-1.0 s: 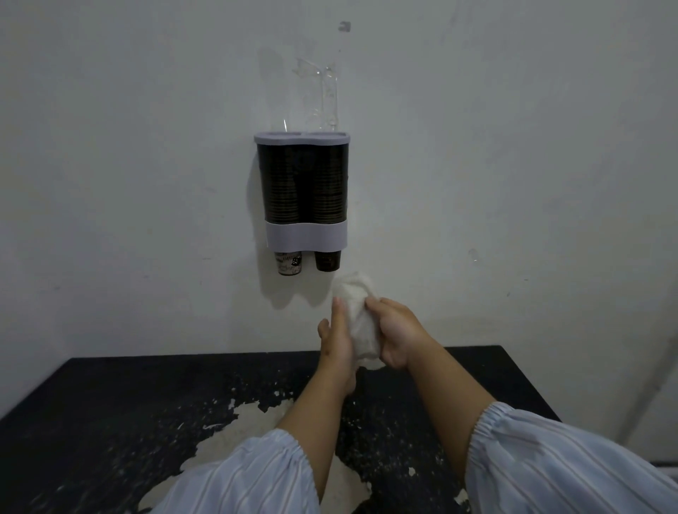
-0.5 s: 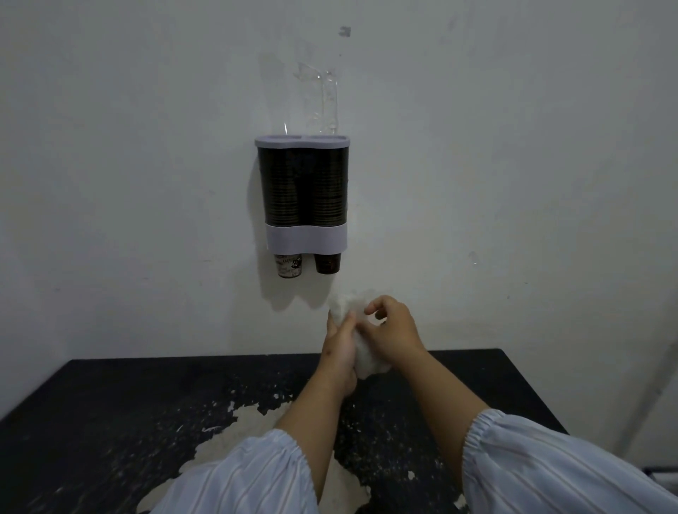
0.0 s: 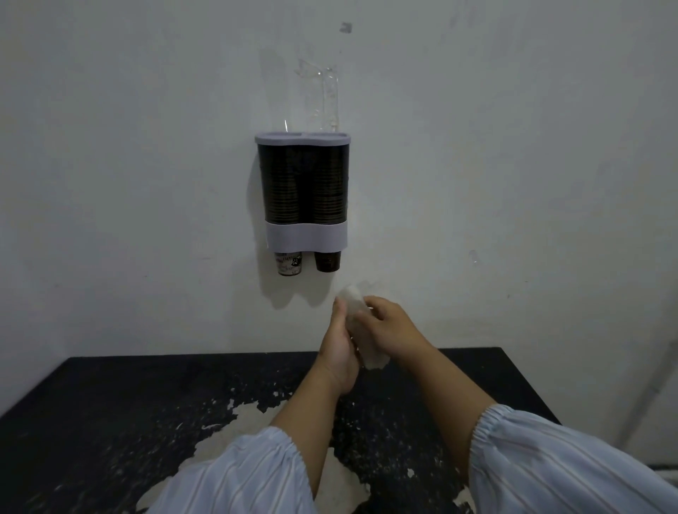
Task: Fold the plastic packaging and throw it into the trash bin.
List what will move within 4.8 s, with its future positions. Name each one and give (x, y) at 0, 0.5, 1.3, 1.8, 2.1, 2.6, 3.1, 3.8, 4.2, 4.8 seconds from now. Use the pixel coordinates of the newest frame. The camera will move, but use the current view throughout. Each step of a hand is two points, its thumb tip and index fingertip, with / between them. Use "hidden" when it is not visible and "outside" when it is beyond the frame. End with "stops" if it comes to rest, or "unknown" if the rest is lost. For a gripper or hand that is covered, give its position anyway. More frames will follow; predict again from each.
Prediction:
clear plastic packaging: (362, 331) (362, 325) (367, 333) (361, 323) (365, 330) (363, 324) (367, 324) (416, 390) (498, 480) outside
left hand: (339, 298)/(370, 303) (352, 304)/(367, 299) (364, 308)/(375, 307) (342, 294)/(378, 303) (354, 305)/(374, 309) (355, 303)/(368, 302) (362, 304)/(368, 305) (407, 342)/(414, 354) (482, 414)/(488, 436) outside
right hand: (356, 306)/(346, 307) (359, 304)/(361, 306) (360, 307)/(361, 314) (345, 316)/(351, 305) (364, 310)/(361, 306) (356, 309)/(364, 308) (376, 315)/(375, 324) (429, 377)/(428, 392) (526, 472)/(516, 475) outside

